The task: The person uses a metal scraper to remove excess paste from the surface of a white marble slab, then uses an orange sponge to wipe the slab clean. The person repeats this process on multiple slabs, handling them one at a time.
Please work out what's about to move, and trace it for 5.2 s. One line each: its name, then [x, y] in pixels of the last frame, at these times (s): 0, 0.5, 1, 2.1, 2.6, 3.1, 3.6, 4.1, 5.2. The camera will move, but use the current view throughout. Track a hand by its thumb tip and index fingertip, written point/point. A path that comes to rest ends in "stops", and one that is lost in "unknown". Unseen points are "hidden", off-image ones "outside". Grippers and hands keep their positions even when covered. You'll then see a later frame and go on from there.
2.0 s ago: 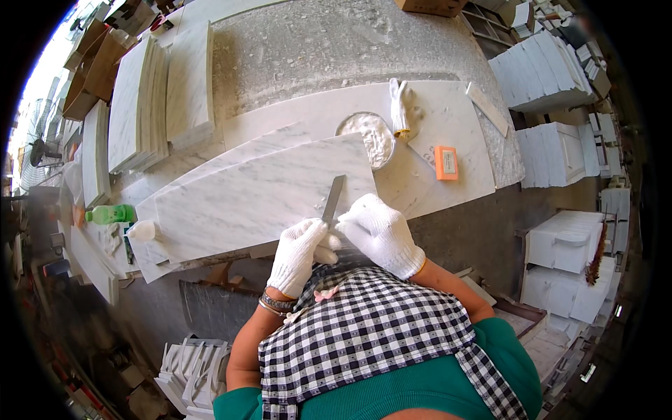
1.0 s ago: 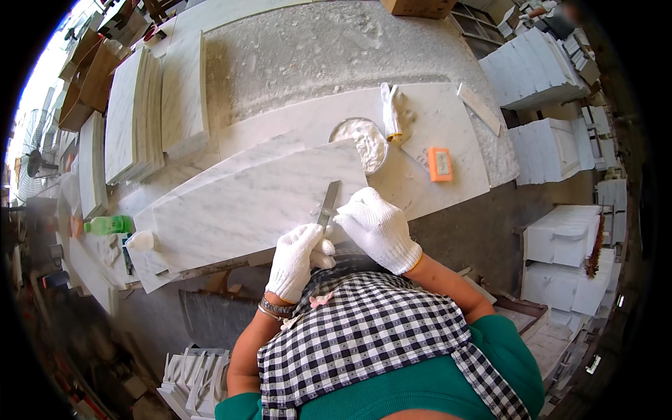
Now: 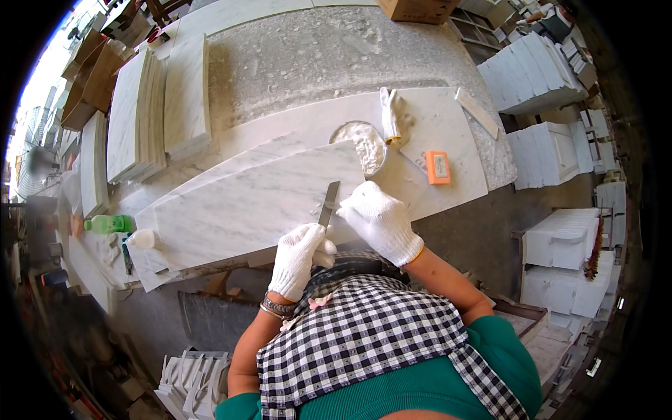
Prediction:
long metal scraper blade: [329, 204] [284, 214] [198, 190] [196, 190] [314, 176] [339, 214] [369, 211] [364, 206] [355, 195]
short metal scraper blade: [333, 206] [378, 151] [279, 264] [319, 157] [372, 173] [339, 199] [368, 197] [362, 192] [372, 185]
left hand: [319, 226]/[328, 231] [272, 242]/[285, 245] [204, 217]/[217, 213] [201, 213]/[213, 209] [307, 209]/[313, 210] [319, 215]/[325, 198] [356, 216]/[360, 204] [353, 206]/[360, 194] [361, 211]/[363, 188]
right hand: [347, 205]/[349, 201] [376, 164]/[370, 168] [285, 256]/[280, 260] [324, 168]/[314, 168] [362, 188]/[353, 191] [338, 227]/[345, 221] [358, 226]/[358, 221] [352, 221]/[354, 212] [357, 202]/[353, 207]

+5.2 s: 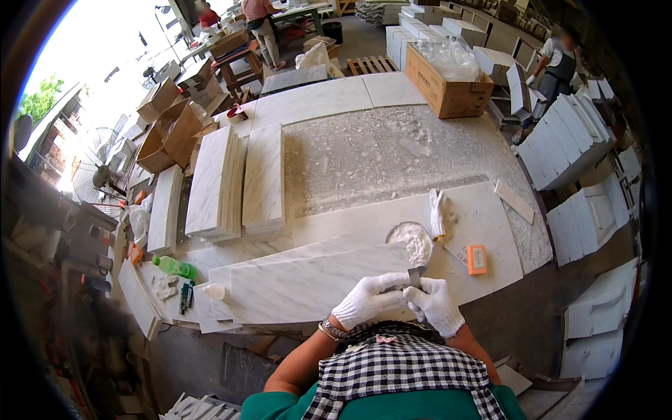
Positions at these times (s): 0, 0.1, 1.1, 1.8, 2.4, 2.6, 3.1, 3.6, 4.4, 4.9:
long metal scraper blade: [402, 285] [403, 283] [383, 256] [377, 262] [417, 248] [438, 250] [439, 252] [404, 270] [358, 281] [364, 274]
short metal scraper blade: [416, 277] [416, 275] [414, 282] [409, 279] [441, 267] [451, 262] [443, 259] hidden hidden hidden
left hand: [405, 297]/[409, 279] [405, 292]/[408, 277] [391, 263]/[401, 258] [399, 274]/[403, 267] [321, 242]/[331, 234] [338, 257]/[341, 249] [322, 253]/[336, 244] [346, 261]/[387, 257] [353, 280]/[360, 276] [333, 256]/[344, 260]
right hand: [403, 289]/[400, 294] [402, 289]/[399, 293] [402, 283]/[402, 286] [400, 281]/[404, 279] [432, 270]/[436, 274] [444, 261]/[451, 264] [432, 257]/[441, 258] [404, 283]/[403, 274] [371, 293]/[371, 278] [380, 290]/[380, 286]

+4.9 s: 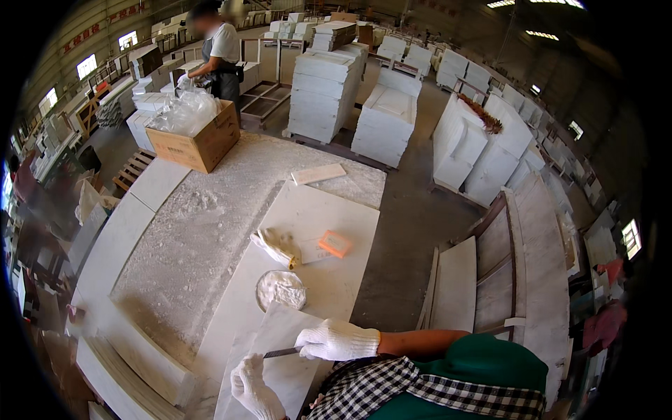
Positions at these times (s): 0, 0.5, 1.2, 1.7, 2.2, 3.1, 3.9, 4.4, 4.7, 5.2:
long metal scraper blade: [281, 353] [323, 293] [300, 283] [287, 258] [316, 288] [312, 288] [294, 292] [294, 298] stops
small white glue bottle: outside outside outside outside outside [252, 388] [256, 387] [256, 387] [264, 386] [274, 364]
left hand: [249, 365]/[258, 356] [260, 375]/[261, 368] outside outside outside [259, 383]/[245, 378] [263, 382]/[252, 377] [264, 382]/[253, 377] [266, 378]/[252, 375] [279, 361]/[266, 353]
right hand: [304, 349]/[301, 346] [333, 296]/[336, 300] [305, 283]/[304, 284] [289, 266]/[287, 267] [325, 289]/[321, 285] [321, 289]/[316, 285] [311, 293]/[304, 287] [311, 295]/[304, 293] stops

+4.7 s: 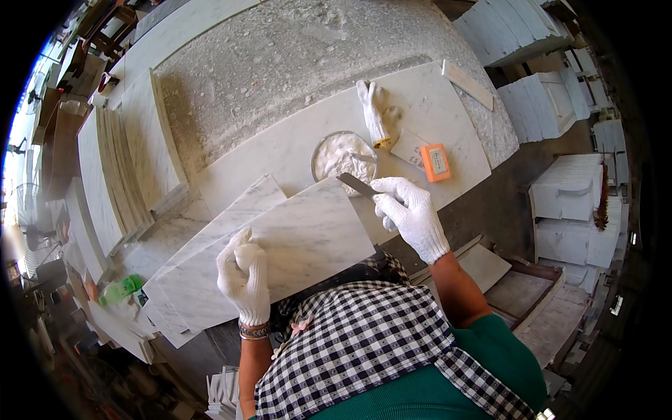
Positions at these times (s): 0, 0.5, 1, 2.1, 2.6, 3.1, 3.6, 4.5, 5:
long metal scraper blade: [357, 185] [351, 185] [352, 186] [367, 189] [369, 189] [370, 188] [369, 188] [369, 188] [379, 184]
small white glue bottle: [247, 254] [276, 241] [270, 235] [292, 222] [312, 208] [316, 202] [315, 202] [310, 194] [126, 302]
left hand: [256, 251]/[242, 238] [284, 247]/[275, 226] [278, 243]/[275, 216] [296, 239]/[287, 226] [317, 221]/[303, 210] [320, 216]/[303, 209] [320, 216]/[303, 208] [310, 210]/[297, 201] [127, 289]/[124, 284]
right hand: [377, 198]/[370, 186] [375, 197]/[368, 187] [376, 196]/[369, 187] [390, 200]/[382, 190] [393, 202]/[385, 191] [393, 201]/[386, 190] [392, 200]/[385, 190] [392, 199]/[385, 190] [396, 194]/[390, 183]

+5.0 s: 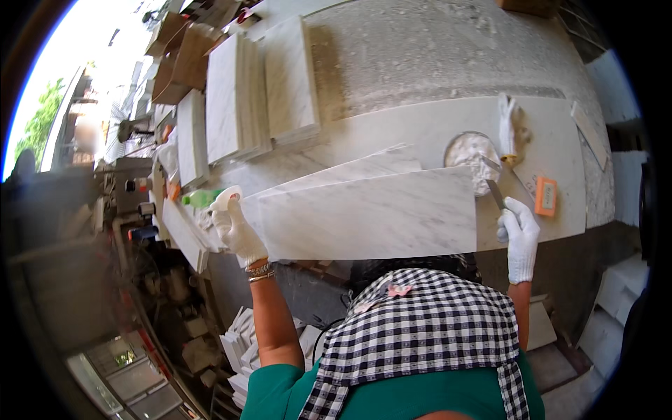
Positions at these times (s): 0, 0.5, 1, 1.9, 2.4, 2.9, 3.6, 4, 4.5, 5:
long metal scraper blade: [496, 194] [492, 193] [493, 193] [494, 187] [480, 182] [482, 181] [487, 190] [492, 186] [494, 182] [523, 198]
small white glue bottle: [226, 202] [222, 238] [228, 234] stops
left hand: [228, 193]/[226, 188] [215, 221]/[214, 222] [235, 237]/[213, 244] [400, 201]/[385, 166] unknown
right hand: [507, 209]/[504, 197] [503, 206]/[501, 193] [497, 204]/[497, 193] [503, 201]/[501, 190] [493, 200]/[492, 186] [495, 199]/[493, 186] [494, 198]/[491, 190] [502, 201]/[500, 190] [507, 202]/[504, 189] [528, 217]/[529, 204]

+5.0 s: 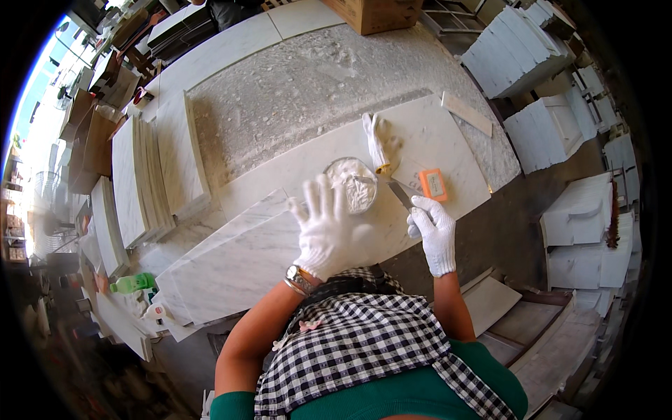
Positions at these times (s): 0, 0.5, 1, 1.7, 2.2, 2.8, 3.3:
long metal scraper blade: [400, 194] [368, 210] [381, 202] [346, 236] [364, 204] [330, 218] [332, 228]
long white marble slab: [273, 259] [273, 259] [273, 259] [246, 269] [266, 275] stops
left hand: [362, 224]/[342, 191] [375, 227]/[378, 219] [301, 191]/[317, 193] [325, 232]/[307, 206] [263, 220]/[230, 206] stops
right hand: [412, 208]/[408, 196] [386, 230]/[386, 205] [391, 224]/[390, 197] [360, 249]/[354, 230] [381, 212]/[375, 198] [347, 209]/[335, 202] [348, 212]/[332, 209]

